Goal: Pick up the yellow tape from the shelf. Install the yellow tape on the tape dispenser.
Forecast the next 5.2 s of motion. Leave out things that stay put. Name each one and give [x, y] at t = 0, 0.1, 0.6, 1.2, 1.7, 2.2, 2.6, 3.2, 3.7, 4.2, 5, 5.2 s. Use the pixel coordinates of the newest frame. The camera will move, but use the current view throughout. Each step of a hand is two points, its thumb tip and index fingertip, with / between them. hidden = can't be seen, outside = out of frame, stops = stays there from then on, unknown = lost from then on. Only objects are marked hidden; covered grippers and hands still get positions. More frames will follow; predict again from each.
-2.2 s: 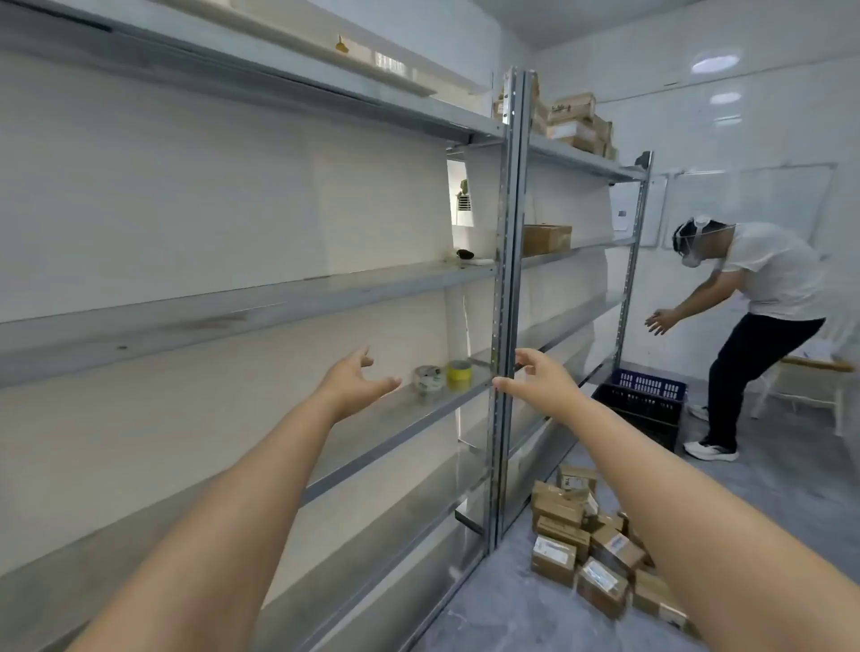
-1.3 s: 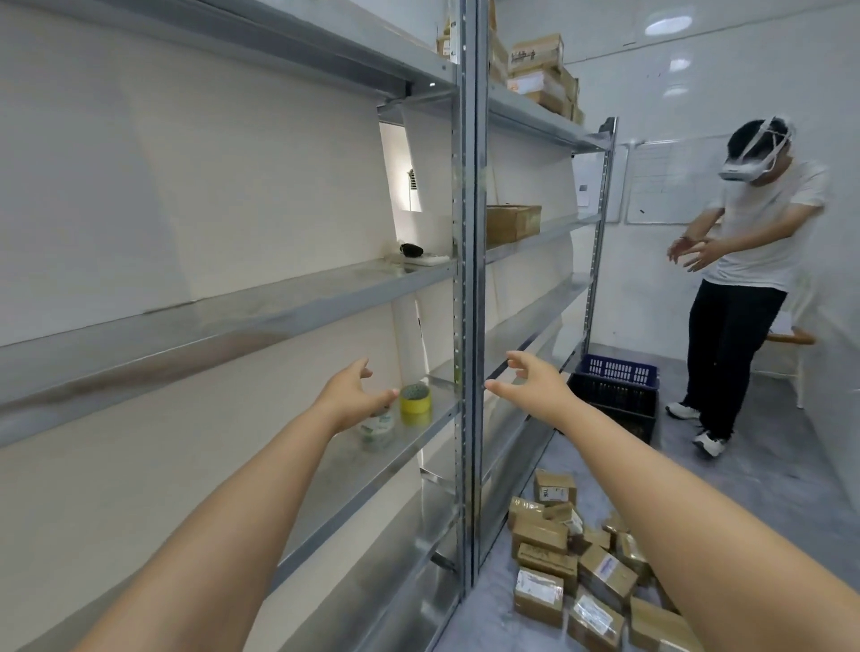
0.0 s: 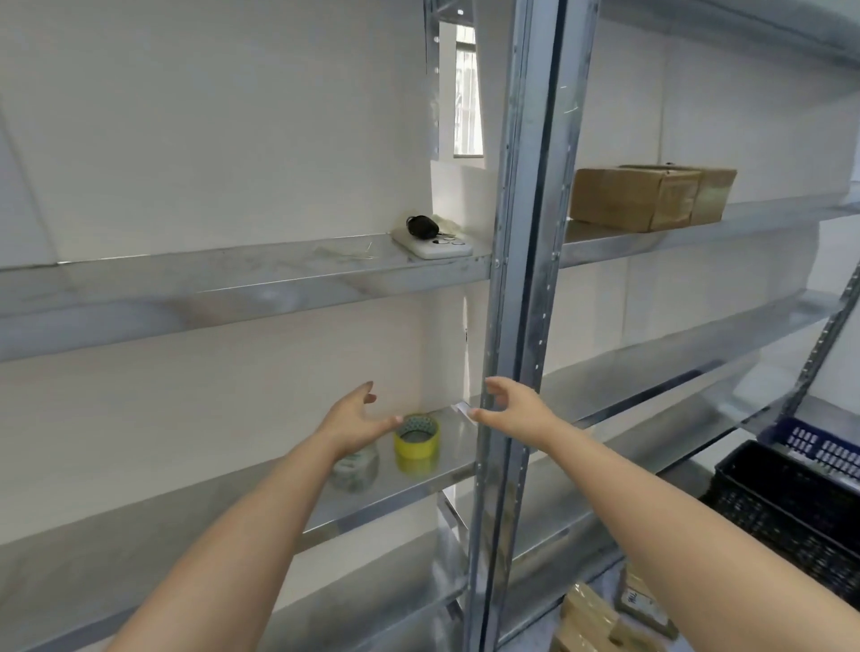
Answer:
yellow tape roll: [417, 437] [417, 437] [417, 437] [417, 437] [417, 431] [385, 433] [310, 473] outside outside outside hidden hidden
left hand: [400, 418]/[367, 380] [397, 416]/[365, 382] [409, 441]/[378, 403] [426, 454]/[382, 431] [429, 443]/[409, 425] [399, 449]/[364, 434] [331, 488]/[283, 486] outside outside outside unknown
right hand: [465, 410]/[484, 377] [454, 410]/[471, 377] [430, 430]/[436, 405] [428, 454]/[426, 419] [423, 453]/[424, 419] [394, 458]/[394, 419] [324, 501]/[312, 453] outside outside outside outside outside

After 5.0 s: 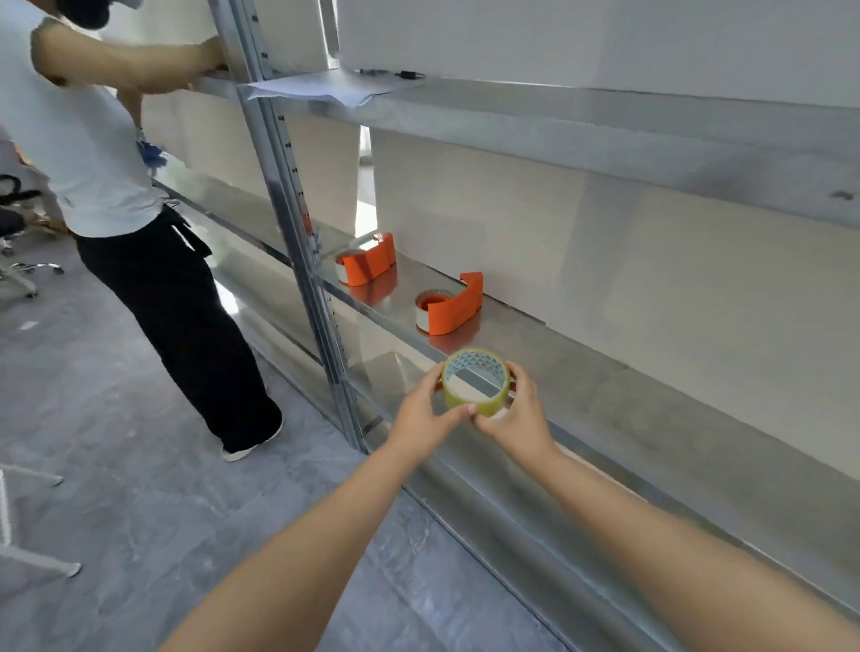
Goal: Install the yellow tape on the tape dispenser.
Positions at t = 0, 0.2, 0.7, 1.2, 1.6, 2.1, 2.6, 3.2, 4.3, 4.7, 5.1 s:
yellow tape roll: [476, 380] [457, 357] [461, 323] [462, 326] [443, 296] [443, 296] [443, 296] [443, 296] [424, 260] [416, 243] [408, 254]
orange tape dispenser: [453, 307] [453, 307] [453, 307] [453, 307] [453, 307] [455, 293] [435, 256] [428, 268] [422, 220] [420, 215] [412, 254]
nearly empty whitish tape roll: [431, 309] [431, 309] [431, 309] [431, 309] [431, 309] [431, 293] [404, 254] [474, 259] [416, 217] stops
left hand: [477, 407]/[459, 362] [458, 385]/[449, 337] [462, 350]/[460, 320] [461, 354]/[467, 323] [427, 309]/[431, 270] [430, 295]/[439, 293] [419, 264]/[421, 262] [401, 265]/[409, 261] [401, 227]/[408, 237] [406, 234]/[407, 229] [411, 269]/[408, 235]
right hand: [463, 413]/[496, 363] [449, 389]/[490, 348] [453, 351]/[493, 327] [451, 356]/[512, 342] [417, 304]/[464, 271] [449, 300]/[464, 285] [408, 275]/[417, 271] [489, 282]/[491, 285] [412, 284]/[412, 282] [395, 250]/[410, 227] [397, 231]/[399, 225]

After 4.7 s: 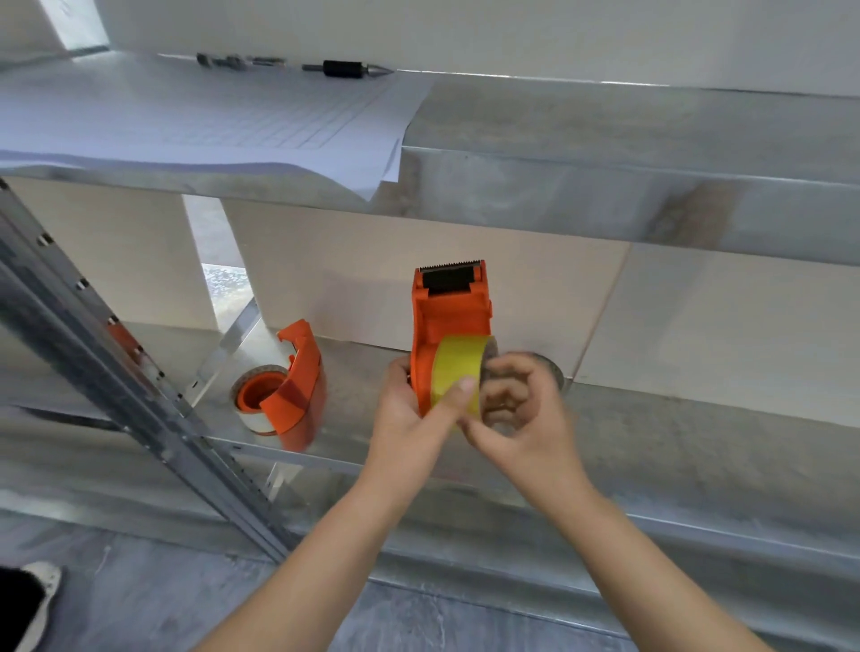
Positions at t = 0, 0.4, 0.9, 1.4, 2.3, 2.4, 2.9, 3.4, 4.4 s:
yellow tape roll: [462, 378] [458, 403] [466, 415] [457, 406] [440, 399] [437, 397] stops
orange tape dispenser: [449, 327] [460, 397] [458, 390] [436, 381] [423, 367] [421, 364] [443, 425] [439, 425] [440, 435]
left hand: [475, 386]/[446, 363] [495, 439]/[459, 377] [488, 462]/[473, 376] [479, 452]/[465, 384] [460, 445]/[441, 373] [462, 442]/[439, 374] [466, 444]/[442, 365] [418, 356]/[446, 362] [456, 436]/[462, 387]
right hand: [454, 415]/[480, 371] [457, 388]/[456, 375] [444, 447]/[434, 362] [440, 435]/[432, 376] [424, 429]/[437, 377] [424, 428]/[437, 413] [445, 378]/[440, 345] [435, 403]/[428, 323] [427, 391]/[428, 370]

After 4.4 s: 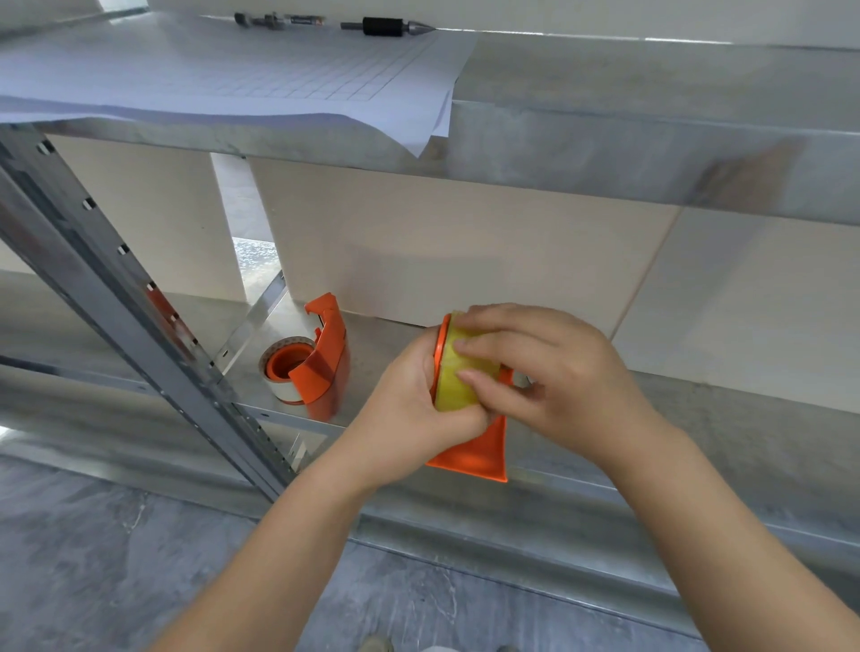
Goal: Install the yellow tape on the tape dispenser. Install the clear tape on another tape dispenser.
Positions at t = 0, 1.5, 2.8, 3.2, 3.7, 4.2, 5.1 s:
yellow tape roll: [466, 364] [472, 431] [432, 409] [461, 391] [456, 401] [439, 397] [439, 397]
orange tape dispenser: [469, 407] [499, 368] [459, 363] [479, 359] [466, 376] [453, 380] [453, 380]
nearly empty whitish tape roll: [558, 361] [558, 361] [558, 361] [558, 361] [558, 361] [577, 347] [810, 369]
left hand: [488, 407]/[497, 357] [511, 486]/[467, 438] [436, 398]/[433, 402] [441, 354]/[457, 373] [427, 363]/[434, 393] [522, 349]/[517, 320] [689, 404]/[647, 357]
right hand: [461, 360]/[462, 340] [561, 252]/[559, 271] [498, 371]/[459, 377] [492, 379]/[487, 371] [484, 375]/[480, 376] [572, 366]/[590, 354] [665, 410]/[699, 382]

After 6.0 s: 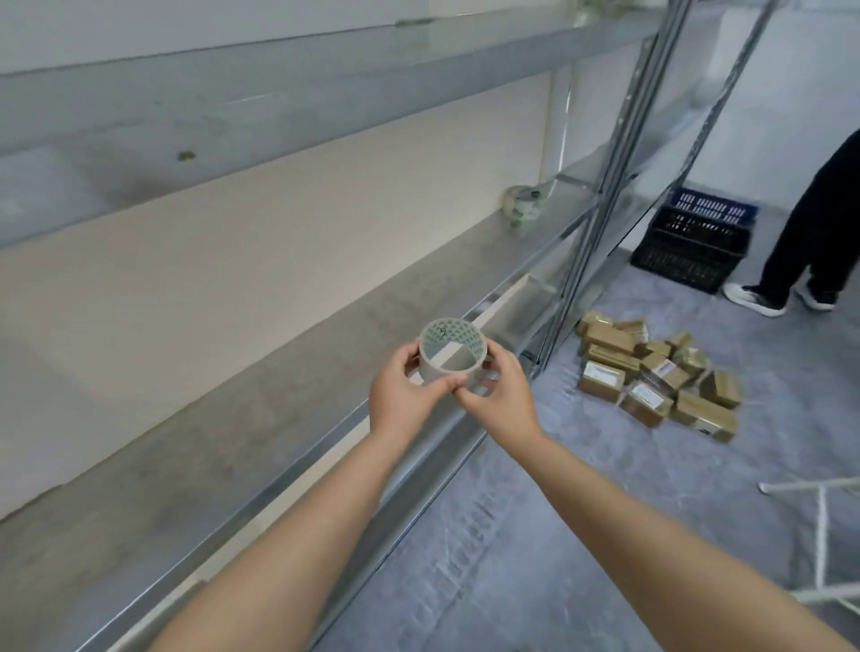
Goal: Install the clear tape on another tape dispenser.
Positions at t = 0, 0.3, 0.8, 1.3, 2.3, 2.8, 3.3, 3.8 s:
nearly empty whitish tape roll: [451, 352] [546, 324] [637, 291] [638, 228] [567, 191] [551, 194] stops
left hand: [466, 380]/[434, 346] [561, 348]/[526, 319] [654, 309]/[617, 285] [651, 241]/[624, 226] [566, 206]/[561, 186] [548, 200]/[516, 194] [540, 204]/[530, 207] [544, 212]/[537, 219]
right hand: [449, 383]/[468, 337] [543, 353]/[557, 313] [633, 314]/[650, 281] [639, 245]/[652, 217] [576, 196]/[572, 174] [559, 194]/[557, 166] [568, 193]/[552, 173] [546, 239]/[516, 209]

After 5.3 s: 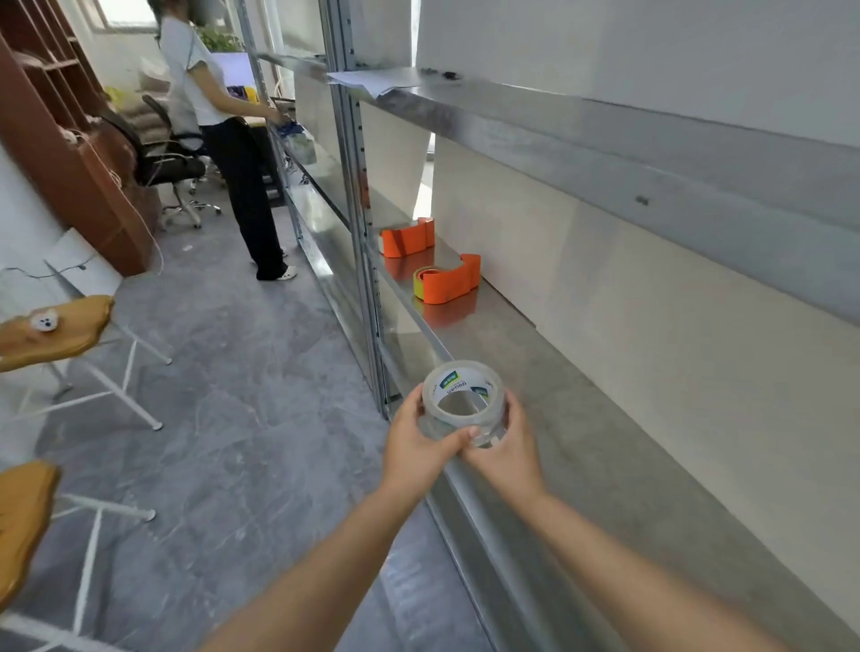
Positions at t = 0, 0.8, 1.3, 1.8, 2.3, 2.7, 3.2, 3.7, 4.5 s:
clear tape roll: [464, 401] [381, 291] [364, 260] [402, 255] [398, 241] stops
nearly empty whitish tape roll: hidden [390, 237] [390, 237] [390, 237] [390, 237] [391, 234] [394, 226] [434, 215] [426, 226]
left hand: [483, 435]/[448, 382] [387, 312]/[371, 277] [359, 268]/[362, 246] [394, 265]/[405, 244] [387, 245]/[399, 219] [388, 239]/[389, 240] [392, 217]/[397, 222] [394, 202]/[402, 211] [389, 194]/[394, 213]
right hand: [450, 438]/[480, 385] [367, 318]/[403, 288] [348, 281]/[388, 268] [387, 268]/[426, 262] [392, 260]/[423, 254] [380, 237]/[391, 232] [388, 228]/[393, 228] [429, 218]/[431, 216] [393, 255]/[393, 251]

